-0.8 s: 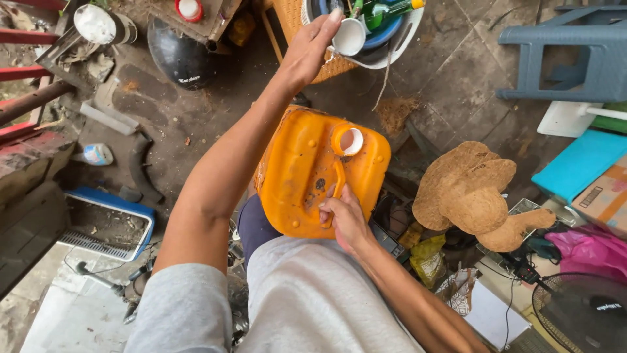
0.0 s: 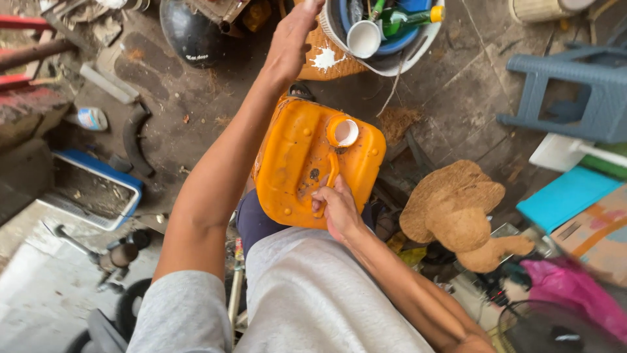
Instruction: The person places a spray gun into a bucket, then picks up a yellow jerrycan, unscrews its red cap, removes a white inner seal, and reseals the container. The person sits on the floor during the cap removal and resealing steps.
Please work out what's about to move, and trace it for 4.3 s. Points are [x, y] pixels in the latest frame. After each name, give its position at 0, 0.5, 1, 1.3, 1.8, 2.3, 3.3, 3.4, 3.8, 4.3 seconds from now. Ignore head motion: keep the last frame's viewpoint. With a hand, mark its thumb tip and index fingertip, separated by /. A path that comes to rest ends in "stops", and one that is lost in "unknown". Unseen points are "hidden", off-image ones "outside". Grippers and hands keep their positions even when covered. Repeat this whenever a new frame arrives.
yellow jerrycan: [318, 165] [268, 154] [206, 133] [162, 110] [133, 87] [122, 89] [125, 84] stops
red screw cap: outside outside outside outside outside outside outside outside [195, 104] [225, 161]
white inner seal plug: outside outside outside outside outside outside outside outside [194, 104] [224, 163]
left hand: [307, 9]/outside [216, 190]/[206, 180] [211, 209]/[186, 194] [199, 209]/[177, 195] [198, 205]/[173, 188] [207, 203]/[184, 188] [231, 202]/[208, 191] [232, 201]/[210, 191] [187, 130]/[198, 129] [202, 150]/[216, 146]
right hand: [317, 195]/[326, 168] [270, 180]/[276, 172] [204, 151]/[206, 146] [160, 130]/[160, 123] [131, 105]/[129, 97] [149, 105]/[147, 90] outside outside [187, 129]/[195, 88] [195, 197]/[224, 143]

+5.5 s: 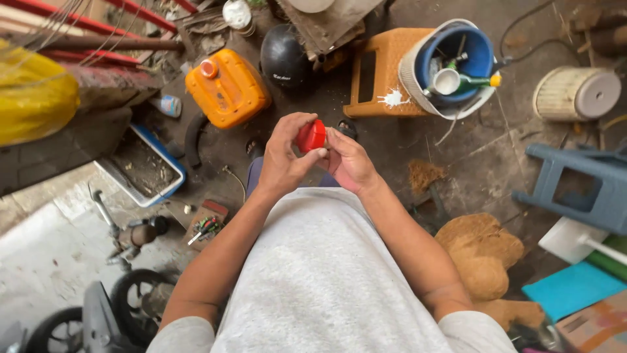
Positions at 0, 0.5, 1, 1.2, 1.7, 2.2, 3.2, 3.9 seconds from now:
red screw cap: [312, 136] [229, 144] [205, 154] [208, 151] [203, 134] [192, 131] [186, 89] [214, 67]
white inner seal plug: hidden [279, 111] [198, 60] [204, 64] [212, 67] [205, 63] [188, 56] hidden
left hand: [325, 150]/[315, 117] [241, 149]/[224, 138] [213, 158]/[201, 154] [218, 155]/[205, 149] [211, 137]/[198, 130] [201, 136]/[189, 130] [196, 92]/[180, 83] [221, 71]/[208, 60]
right hand: [329, 129]/[314, 124] [279, 122]/[285, 102] [212, 64]/[208, 66] [215, 80]/[209, 68] [218, 92]/[211, 67] [207, 69]/[202, 47] [214, 37]/[210, 27] [326, 152]/[325, 155]

